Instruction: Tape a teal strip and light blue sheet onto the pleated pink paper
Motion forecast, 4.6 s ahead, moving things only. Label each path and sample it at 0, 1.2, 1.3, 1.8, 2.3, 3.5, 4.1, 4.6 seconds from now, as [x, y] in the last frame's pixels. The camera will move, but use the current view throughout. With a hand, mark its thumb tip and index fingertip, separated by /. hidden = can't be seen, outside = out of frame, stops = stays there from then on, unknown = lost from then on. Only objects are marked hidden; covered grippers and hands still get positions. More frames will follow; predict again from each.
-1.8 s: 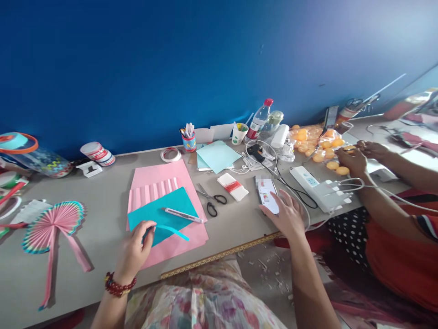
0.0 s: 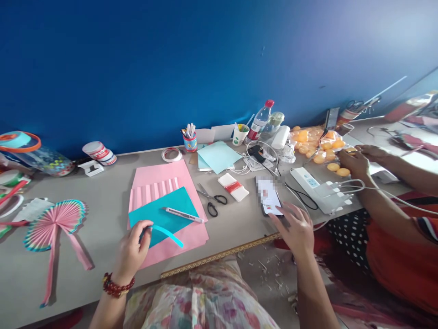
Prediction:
teal paper strip: [165, 232] [159, 236] [161, 235] [161, 235] [178, 260] [168, 225] [154, 224] [150, 223]
left hand: [149, 230]/[152, 225] [151, 227]/[152, 224] [152, 226]/[153, 223] [153, 226]/[155, 223] [171, 234]/[174, 231] [144, 234]/[145, 234] [118, 236]/[127, 229] [111, 233]/[119, 226]
right hand: [272, 215]/[276, 209] [271, 211]/[275, 205] [269, 209]/[273, 201] [267, 211]/[272, 200] [177, 256]/[175, 232] [192, 218]/[190, 221] [180, 212]/[180, 218] [180, 211]/[178, 219]

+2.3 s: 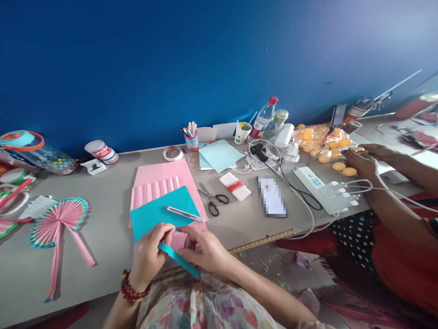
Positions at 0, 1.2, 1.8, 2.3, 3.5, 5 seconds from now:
teal paper strip: [178, 259] [169, 223] [154, 223] [151, 222] [166, 224] [175, 216]
left hand: [171, 233]/[175, 230] [145, 233]/[145, 232] [119, 234]/[128, 227] [112, 231]/[120, 225] [161, 228]/[163, 231] [144, 230]/[147, 229]
right hand: [177, 255]/[175, 231] [193, 218]/[190, 220] [181, 211]/[180, 217] [180, 210]/[178, 218] [170, 221]/[172, 221] [182, 215]/[183, 218]

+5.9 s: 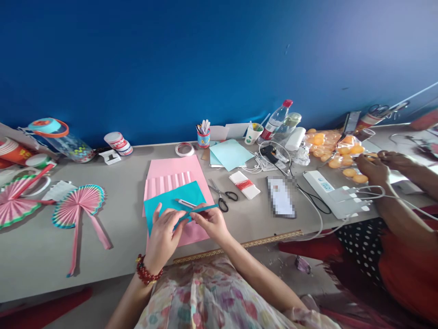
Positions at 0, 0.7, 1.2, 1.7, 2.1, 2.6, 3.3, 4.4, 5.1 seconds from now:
teal paper strip: [192, 212] [191, 212] [193, 208] [189, 215] [188, 213] [186, 211] [183, 211] [191, 221] [193, 220]
left hand: [185, 220]/[186, 216] [181, 220]/[180, 222] [163, 218]/[163, 224] [185, 217]/[187, 220] [176, 218]/[177, 220] [161, 219]/[162, 220] [155, 215]/[157, 211] [190, 223]/[193, 218] [190, 224]/[196, 223]
right hand: [192, 214]/[191, 216] [192, 213]/[193, 215] [199, 208]/[200, 212] [191, 215]/[191, 217] [205, 208]/[206, 211] [210, 204]/[212, 209] [214, 206]/[215, 213] [197, 220]/[199, 220] [197, 222]/[196, 222]

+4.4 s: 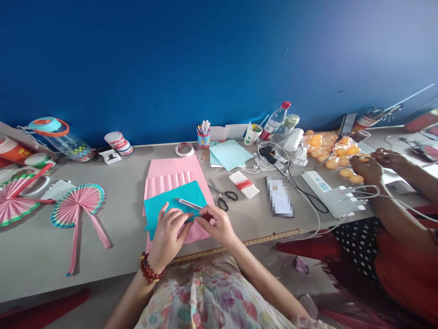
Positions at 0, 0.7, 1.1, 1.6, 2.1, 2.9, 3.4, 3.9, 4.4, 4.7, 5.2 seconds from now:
teal paper strip: [192, 219] [193, 219] [194, 220] [195, 220] [194, 216] [183, 215] [176, 210] stops
left hand: [191, 222]/[193, 217] [190, 223]/[196, 221] [192, 224]/[195, 226] [188, 223]/[191, 226] [176, 222]/[180, 223] [172, 221]/[174, 220] stops
right hand: [197, 218]/[199, 218] [197, 221]/[196, 220] [197, 222]/[197, 222] [204, 216]/[202, 219] [217, 211]/[215, 211] [281, 222]/[285, 215] [278, 220]/[289, 211] [273, 211]/[295, 203] [270, 204]/[290, 197] [273, 208]/[282, 201] [270, 205]/[280, 197]

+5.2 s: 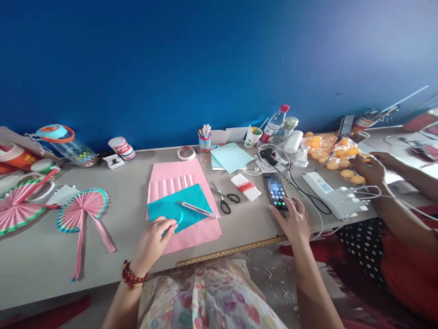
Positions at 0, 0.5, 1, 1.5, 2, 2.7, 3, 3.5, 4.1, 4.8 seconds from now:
teal paper strip: [181, 214] [190, 223] [192, 238] [188, 223] [186, 226] [181, 220] [179, 219] [187, 216] [192, 216] [192, 244]
teal paper sheet: [179, 209] [179, 209] [179, 209] [179, 209] [179, 209] [179, 209] [179, 209] [178, 212] [176, 207] [135, 168]
left hand: [175, 226]/[178, 224] [186, 231]/[189, 232] [183, 238]/[187, 241] [167, 225]/[167, 231] [161, 224]/[161, 230] [157, 221]/[157, 225] [152, 218]/[154, 218] [160, 208]/[160, 199] [155, 199]/[156, 198] [114, 170]/[113, 169]
right hand: [272, 207]/[282, 199] [242, 221]/[242, 205] [188, 246]/[188, 235] [211, 222]/[211, 227] [210, 218]/[213, 225] [208, 217]/[212, 225] [207, 217]/[210, 224] [208, 215]/[205, 218] [214, 218]/[212, 222] [215, 221]/[214, 225]

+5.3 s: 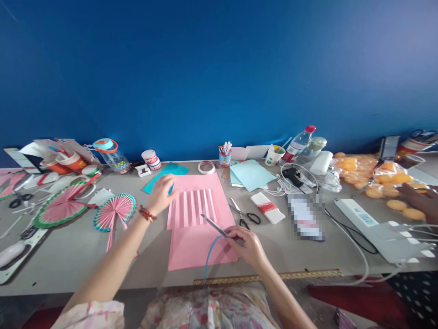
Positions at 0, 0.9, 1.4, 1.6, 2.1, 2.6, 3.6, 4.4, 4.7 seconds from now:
teal paper strip: [209, 251] [205, 234] [208, 224] [206, 226] [208, 229] [208, 236] [208, 236] [203, 237] [204, 236]
pink and white craft knife: [218, 228] [190, 178] [188, 175] stops
left hand: [178, 189]/[179, 179] [189, 183]/[190, 181] [211, 227]/[207, 230] [210, 228]/[204, 232] [186, 232]/[185, 236] [178, 240]/[185, 239] [175, 249]/[184, 241] [169, 250]/[180, 240] [172, 252]/[180, 242]
right hand: [229, 238]/[228, 242] [228, 217]/[224, 216] [225, 223]/[218, 214] [219, 223]/[219, 223] [233, 225]/[233, 227] [237, 232]/[229, 231] [239, 236]/[229, 230] [237, 239]/[227, 234] [226, 210]/[219, 208]

